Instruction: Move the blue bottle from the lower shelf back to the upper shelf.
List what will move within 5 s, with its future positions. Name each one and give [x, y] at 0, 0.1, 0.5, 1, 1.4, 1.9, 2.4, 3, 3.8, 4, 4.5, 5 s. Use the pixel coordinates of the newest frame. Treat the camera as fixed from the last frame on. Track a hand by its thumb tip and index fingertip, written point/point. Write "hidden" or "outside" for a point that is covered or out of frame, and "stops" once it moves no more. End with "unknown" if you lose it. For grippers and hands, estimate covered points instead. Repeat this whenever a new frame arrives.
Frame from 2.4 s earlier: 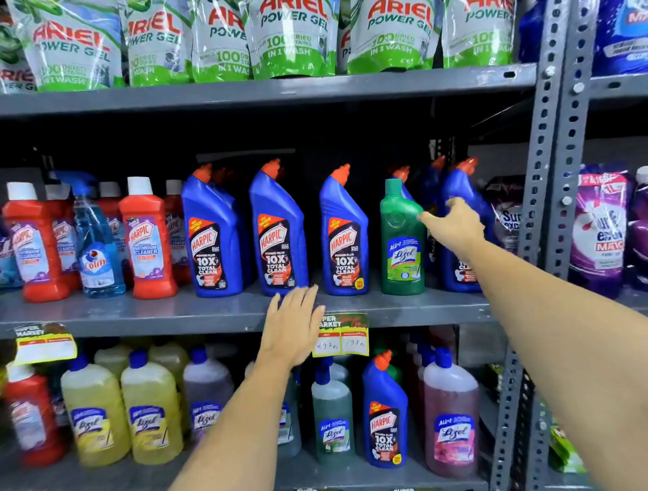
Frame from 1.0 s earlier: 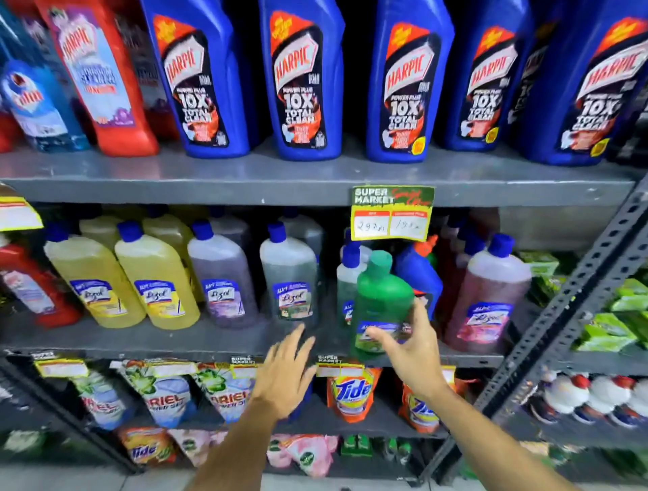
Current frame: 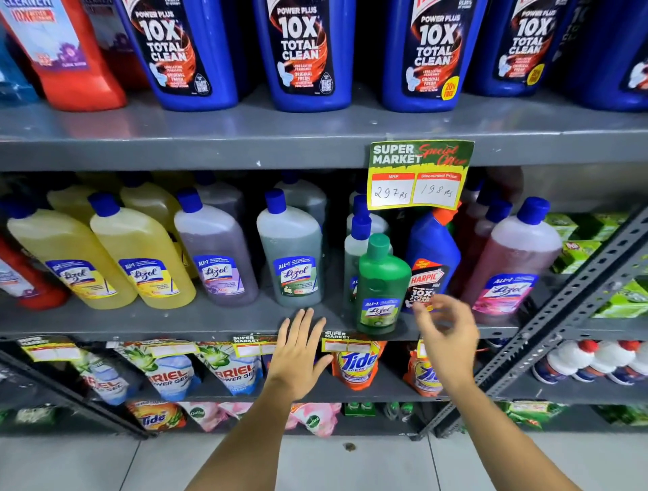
blue Harpic bottle with orange cap: [430, 261] [430, 261] [431, 261] [496, 295] outside outside outside outside outside outside outside outside
left hand: [330, 352]/[319, 319] [330, 352]/[320, 317] [332, 354]/[321, 316] [356, 281]/[357, 251] [381, 137]/[357, 121] [372, 136]/[356, 128] [372, 131]/[358, 121] [375, 127]/[359, 120] [377, 127]/[359, 121] [374, 131]/[359, 124] [359, 159]/[346, 109] [337, 338]/[321, 337]
right hand: [414, 305]/[429, 297] [437, 293]/[464, 281] [413, 286]/[435, 268] [463, 329]/[487, 309] outside [594, 7]/outside [519, 45]/outside [485, 79]/[618, 7] [482, 80]/[605, 4] [484, 79]/[608, 3] [575, 65]/outside [375, 314]/[415, 278]

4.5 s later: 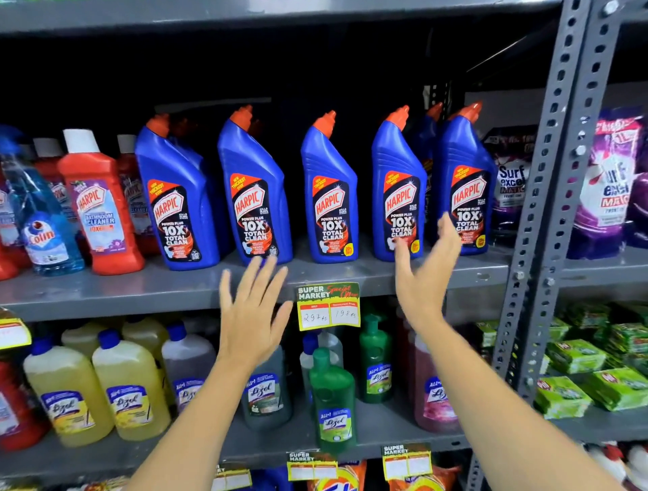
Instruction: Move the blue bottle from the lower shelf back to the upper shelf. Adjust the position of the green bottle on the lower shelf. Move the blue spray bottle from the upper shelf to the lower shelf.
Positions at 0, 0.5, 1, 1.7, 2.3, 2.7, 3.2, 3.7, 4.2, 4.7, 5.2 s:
green Lizol bottle: [333, 403] [333, 403] [335, 393] [384, 379] [382, 381] [382, 381] hidden hidden hidden hidden hidden
blue Colin spray bottle: [38, 211] [38, 211] [38, 211] [38, 211] [38, 211] [38, 211] [38, 211] [38, 211] [38, 211] [26, 207] [33, 203]
left hand: [287, 297]/[279, 268] [295, 456]/[285, 460] [296, 480]/[283, 455] [298, 474]/[285, 447] [299, 475]/[285, 448] [223, 427]/[215, 398] outside outside outside outside outside
right hand: [400, 240]/[444, 218] [327, 424]/[362, 386] [310, 425]/[348, 398] [356, 415]/[407, 393] [364, 422]/[406, 403] [259, 394]/[258, 373] outside/[26, 239] outside outside outside/[63, 187] [2, 219]/[59, 204]

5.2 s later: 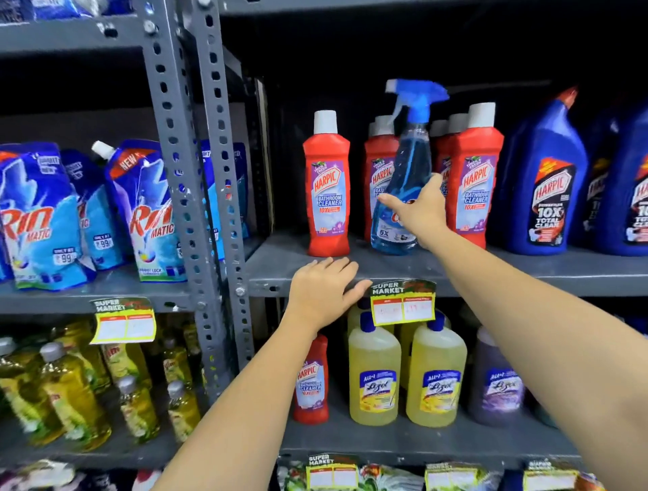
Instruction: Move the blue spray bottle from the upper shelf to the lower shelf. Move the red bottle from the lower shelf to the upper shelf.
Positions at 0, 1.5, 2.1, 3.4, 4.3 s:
blue Colin spray bottle: [405, 180] [382, 383] [380, 388] stops
red Harpic bottle with white cap: [311, 377] [311, 377] [311, 377] [398, 183] [394, 189]
left hand: [364, 279]/[348, 270] [326, 481]/[315, 444] [323, 486]/[313, 451] [345, 288]/[338, 252] [349, 285]/[332, 266]
right hand: [379, 195]/[419, 183] [365, 406]/[390, 376] [317, 396]/[330, 361] [385, 180]/[402, 161] [383, 259]/[398, 229]

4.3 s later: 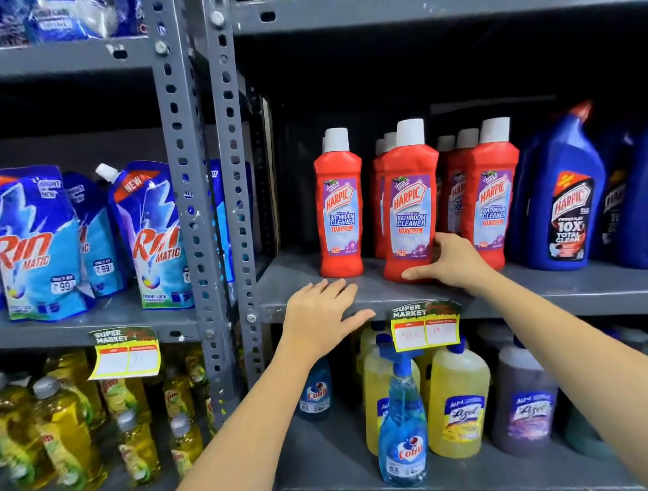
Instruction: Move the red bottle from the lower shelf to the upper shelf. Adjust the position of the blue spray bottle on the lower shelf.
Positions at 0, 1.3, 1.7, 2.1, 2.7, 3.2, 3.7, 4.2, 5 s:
blue Colin spray bottle: [403, 423] [403, 423] [403, 423] [402, 418] [337, 402] [320, 397] [317, 396] [313, 397] [311, 396]
red Harpic bottle with white cap: [409, 206] [402, 204] [399, 224] stops
left hand: [367, 308]/[347, 287] [368, 307]/[349, 283] [342, 475]/[335, 436] outside/[317, 478] outside/[317, 460] outside/[318, 463] outside/[318, 465] stops
right hand: [401, 279]/[413, 246] [400, 266]/[412, 244] [482, 354]/[488, 348] [408, 454]/[413, 423] [332, 433]/[352, 412] [322, 427]/[331, 401] [317, 427]/[331, 402] [312, 427]/[327, 403] [311, 427]/[325, 400]

